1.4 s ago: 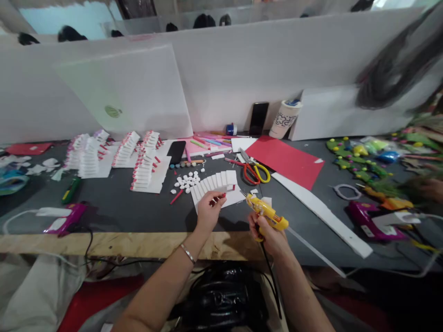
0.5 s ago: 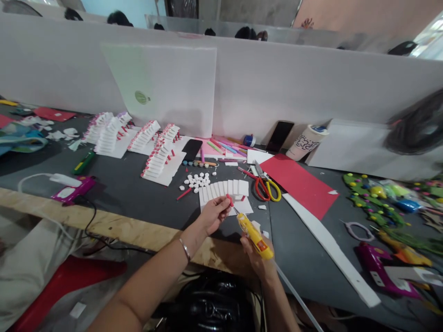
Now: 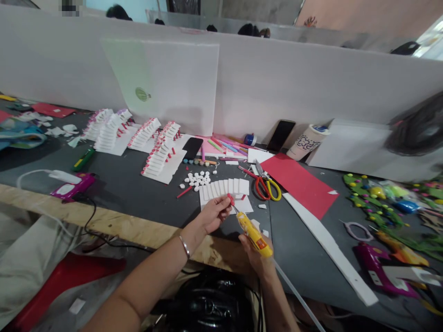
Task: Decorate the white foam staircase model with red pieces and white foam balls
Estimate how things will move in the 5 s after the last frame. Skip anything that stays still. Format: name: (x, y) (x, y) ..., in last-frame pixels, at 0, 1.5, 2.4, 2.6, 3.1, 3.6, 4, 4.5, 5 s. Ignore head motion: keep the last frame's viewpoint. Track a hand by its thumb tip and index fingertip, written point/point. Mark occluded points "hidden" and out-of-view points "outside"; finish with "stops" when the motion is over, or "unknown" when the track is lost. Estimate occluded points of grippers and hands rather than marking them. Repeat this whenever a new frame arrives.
yellow hot glue gun: (253, 234) (254, 235) (284, 221) (291, 215) (289, 213) (301, 222) stops
short red piece: (231, 199) (232, 200) (227, 202) (227, 201) (227, 200) (228, 200) (235, 201) (245, 200) (244, 197)
left hand: (233, 200)/(232, 203) (234, 201)/(232, 205) (234, 205)/(233, 204) (231, 202)/(234, 202) (232, 201)/(233, 200) (234, 201)/(234, 200) (235, 203)/(235, 201) (228, 196)/(229, 184) (230, 191)/(235, 177)
right hand: (241, 234)/(240, 235) (239, 236)/(240, 239) (271, 225)/(281, 227) (283, 223)/(289, 218) (288, 221)/(288, 209) (252, 214)/(250, 214) (241, 208)/(242, 209) (242, 204)/(242, 201) (242, 202)/(239, 199)

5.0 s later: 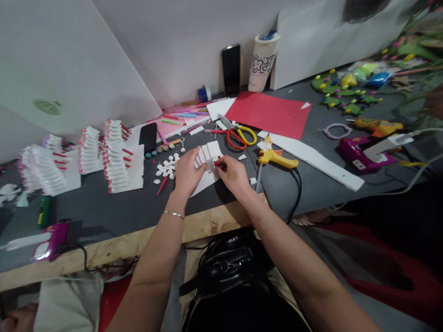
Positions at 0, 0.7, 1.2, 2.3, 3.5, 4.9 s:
short red piece: (219, 163) (217, 162) (218, 162) (219, 163) (205, 165) (205, 165)
left hand: (204, 165)/(201, 148) (205, 165)/(203, 148) (207, 165)/(206, 150) (207, 165)/(207, 150) (215, 189)/(219, 188) (207, 211)/(210, 217)
right hand: (219, 168)/(215, 167) (218, 165)/(214, 165) (219, 164)/(216, 164) (220, 165)/(217, 165) (229, 200)/(227, 182) (221, 222)/(221, 209)

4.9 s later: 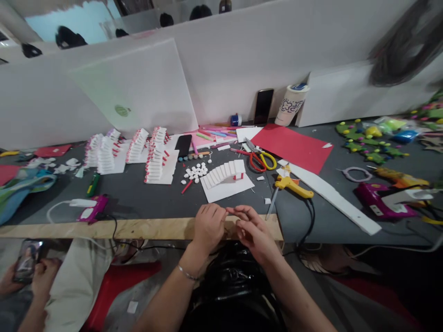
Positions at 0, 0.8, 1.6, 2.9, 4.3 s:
thin red stick: (187, 186) (187, 185) (213, 190) stops
left hand: (225, 213)/(226, 220) (184, 190)/(185, 189) (210, 195)/(213, 191) (213, 196)/(214, 196) (207, 194)/(211, 193)
right hand: (237, 223)/(238, 213) (220, 204)/(219, 195) (217, 191)/(213, 190) (217, 193)/(215, 194) (244, 175)/(245, 182)

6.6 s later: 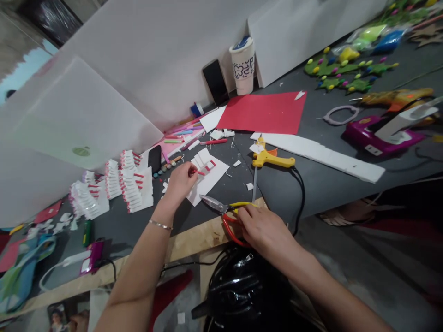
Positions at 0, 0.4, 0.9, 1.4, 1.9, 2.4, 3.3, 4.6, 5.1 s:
thin red stick: (199, 172) (199, 172) (201, 173) (201, 173) (201, 173) (201, 172) (189, 187) (194, 176) (199, 173)
scissors with red and yellow handles: (228, 212) (228, 211) (229, 211) (229, 210) (229, 210) (228, 210) (233, 221) (224, 212) (224, 209)
left hand: (196, 174)/(197, 174) (195, 174)/(197, 174) (197, 174)/(198, 174) (198, 173)/(198, 174) (197, 173)/(198, 174) (198, 174)/(199, 175) (187, 192)/(184, 191) (193, 178)/(196, 177) (198, 175)/(199, 175)
right hand: (246, 221)/(241, 222) (247, 222)/(241, 221) (247, 222)/(242, 222) (246, 222)/(241, 222) (246, 221)/(240, 221) (246, 221)/(241, 221) (248, 238)/(229, 213) (240, 214)/(229, 207) (241, 216)/(228, 209)

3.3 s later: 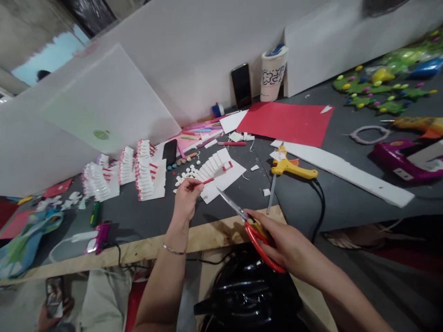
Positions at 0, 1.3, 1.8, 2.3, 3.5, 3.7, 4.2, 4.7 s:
thin red stick: (206, 182) (211, 173) (215, 170) stops
scissors with red and yellow handles: (250, 221) (237, 212) stops
left hand: (203, 186)/(200, 185) (210, 174)/(212, 174) (214, 172)/(215, 172) stops
right hand: (260, 241)/(243, 213) (252, 217)/(241, 208) (253, 219)/(240, 209) (250, 218)/(239, 209) stops

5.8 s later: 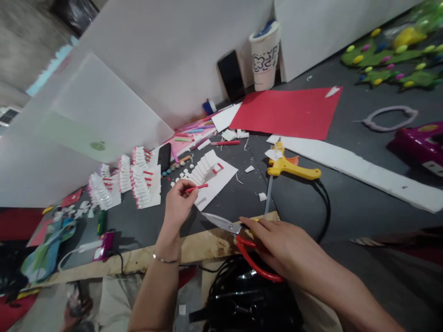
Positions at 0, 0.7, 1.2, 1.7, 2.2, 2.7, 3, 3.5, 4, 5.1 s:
thin red stick: (199, 187) (184, 208) (186, 215) (189, 214) (190, 215) (186, 225) (173, 216) (173, 207) (174, 199) (174, 199)
scissors with red and yellow handles: (239, 231) (215, 238) (202, 239) (201, 241) (199, 242) (197, 232) (198, 229) (255, 172) (245, 141) (226, 145)
left hand: (197, 190)/(194, 188) (175, 219)/(176, 220) (177, 224)/(178, 222) (181, 221)/(180, 226) (181, 222)/(181, 226) (180, 216)/(179, 220) (176, 212)/(175, 214) (168, 191)/(171, 190) (177, 150)/(174, 151) (206, 199)/(207, 201)
right hand: (261, 243)/(241, 221) (218, 253)/(220, 232) (203, 254)/(210, 229) (201, 259)/(207, 232) (197, 257)/(208, 235) (197, 239)/(207, 233) (200, 238)/(209, 230) (248, 182)/(257, 169) (245, 149)/(248, 137) (206, 199)/(204, 197)

